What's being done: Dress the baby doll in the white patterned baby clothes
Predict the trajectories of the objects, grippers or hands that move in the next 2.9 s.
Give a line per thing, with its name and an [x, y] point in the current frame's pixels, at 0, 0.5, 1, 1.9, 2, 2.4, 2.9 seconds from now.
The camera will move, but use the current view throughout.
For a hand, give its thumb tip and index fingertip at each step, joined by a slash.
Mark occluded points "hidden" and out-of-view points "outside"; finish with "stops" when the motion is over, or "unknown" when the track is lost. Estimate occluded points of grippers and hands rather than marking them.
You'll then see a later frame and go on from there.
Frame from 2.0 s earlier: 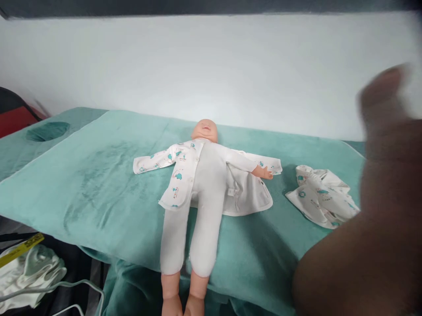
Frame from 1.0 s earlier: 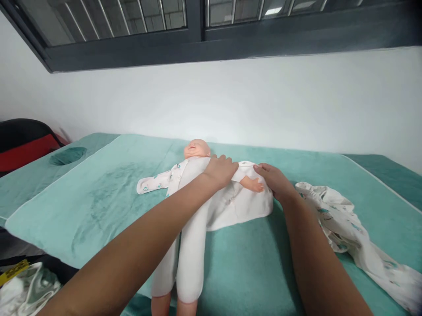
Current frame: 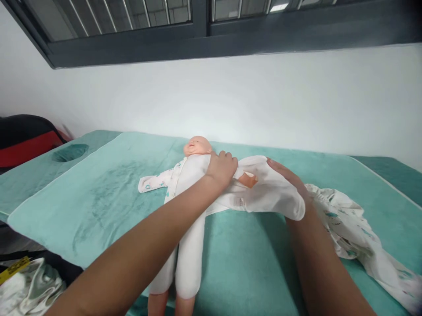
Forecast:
baby doll: [193, 224] [198, 221] [203, 216] [163, 228] stops
white patterned baby shirt: [231, 190] [226, 189] [221, 189] [199, 187] [199, 188] [196, 192] [198, 195]
left hand: [228, 169]/[230, 164] [248, 182]/[236, 170] [229, 162]/[234, 162] unknown

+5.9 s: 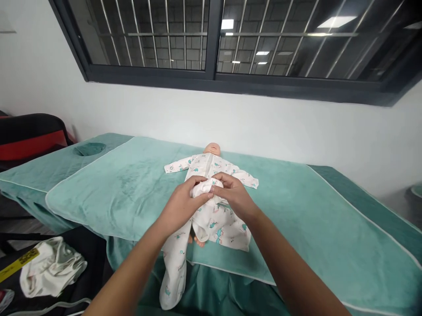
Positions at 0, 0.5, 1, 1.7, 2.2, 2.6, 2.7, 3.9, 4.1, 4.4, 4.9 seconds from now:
white patterned baby pants: [203, 221] [217, 230] [204, 227] [196, 232] [195, 246] [190, 250] [191, 249] [207, 227] [204, 221] [207, 218] [202, 210]
left hand: [213, 191]/[210, 181] [218, 175]/[213, 179] [208, 181]/[203, 174] [200, 200]/[207, 197] [194, 210]/[198, 208] [193, 227]/[199, 223] [195, 227]/[198, 229] [213, 209]/[213, 200] [206, 196]/[204, 190] [209, 189]/[211, 184] [207, 181]/[205, 177]
right hand: [210, 187]/[210, 186] [225, 188]/[220, 197] [216, 224]/[206, 218] [210, 193]/[200, 189] [203, 247]/[188, 233] [202, 238]/[202, 240] [205, 237]/[205, 241] unknown

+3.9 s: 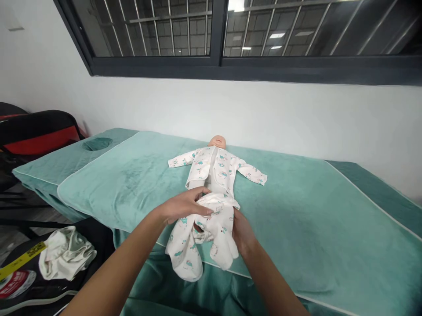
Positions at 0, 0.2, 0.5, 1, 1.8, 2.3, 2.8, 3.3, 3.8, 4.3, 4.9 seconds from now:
white patterned baby pants: [206, 229] [204, 222] [208, 218] [203, 208] [197, 205] [198, 206] [204, 203] [198, 203] [197, 214] [191, 227] [194, 225]
left hand: [214, 209]/[214, 199] [207, 195]/[206, 188] [211, 186]/[213, 181] [209, 178]/[207, 174] [206, 168]/[203, 162] [204, 168]/[205, 172] [201, 172]/[203, 172] [198, 177]/[202, 178] [188, 209]/[187, 202] [178, 233]/[173, 222] [181, 227]/[181, 224]

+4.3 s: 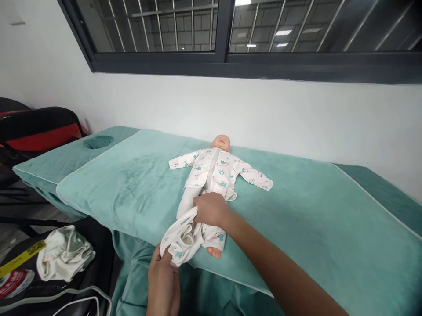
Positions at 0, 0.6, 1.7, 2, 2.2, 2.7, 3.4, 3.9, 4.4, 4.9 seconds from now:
white patterned baby pants: [192, 235] [195, 234] [197, 209] [197, 209] [197, 209] [197, 209] [194, 214] [194, 217] [199, 206] [206, 204]
left hand: [178, 240]/[173, 228] [181, 234]/[182, 231] [193, 175]/[195, 169] [206, 180]/[203, 173] [202, 177]/[202, 175] [171, 171]/[171, 170] [187, 192]/[190, 194] [186, 200]/[189, 200] [188, 178]/[187, 180] [194, 171]/[192, 172]
right hand: [194, 219]/[197, 212] [198, 216]/[198, 215] [217, 177]/[223, 173] [221, 175]/[228, 173] [224, 175]/[227, 180] [269, 189]/[270, 193] [217, 212]/[223, 211] [221, 212]/[228, 214] [227, 181]/[231, 187] [231, 172]/[235, 183]

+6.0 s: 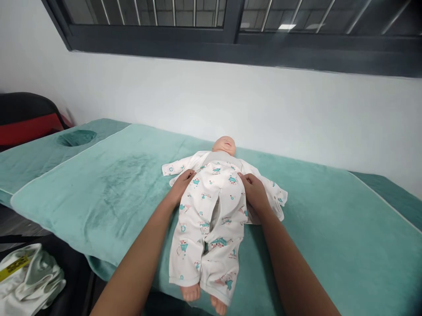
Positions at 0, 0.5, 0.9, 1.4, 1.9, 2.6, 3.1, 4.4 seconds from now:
white patterned baby pants: [210, 226] [210, 226] [207, 223] [208, 223] [206, 225] [206, 220] [208, 215] [209, 220]
left hand: [198, 175]/[196, 180] [201, 191]/[205, 182] [205, 186]/[205, 180] [198, 177]/[195, 180] [194, 175]/[196, 171] [209, 163]/[200, 166] [209, 155]/[206, 159] [198, 181]/[199, 181]
right hand: [239, 174]/[241, 184] [240, 189]/[241, 190] [239, 188]/[241, 190] [236, 188]/[240, 186] [237, 186]/[238, 182] [237, 163]/[234, 166] [232, 162]/[233, 167] [235, 183]/[230, 180]

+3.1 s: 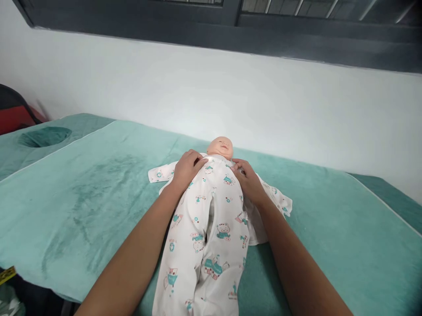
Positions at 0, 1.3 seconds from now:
left hand: [206, 160]/[202, 164] [192, 193]/[194, 193]
right hand: [233, 168]/[234, 173] [236, 193]/[230, 189]

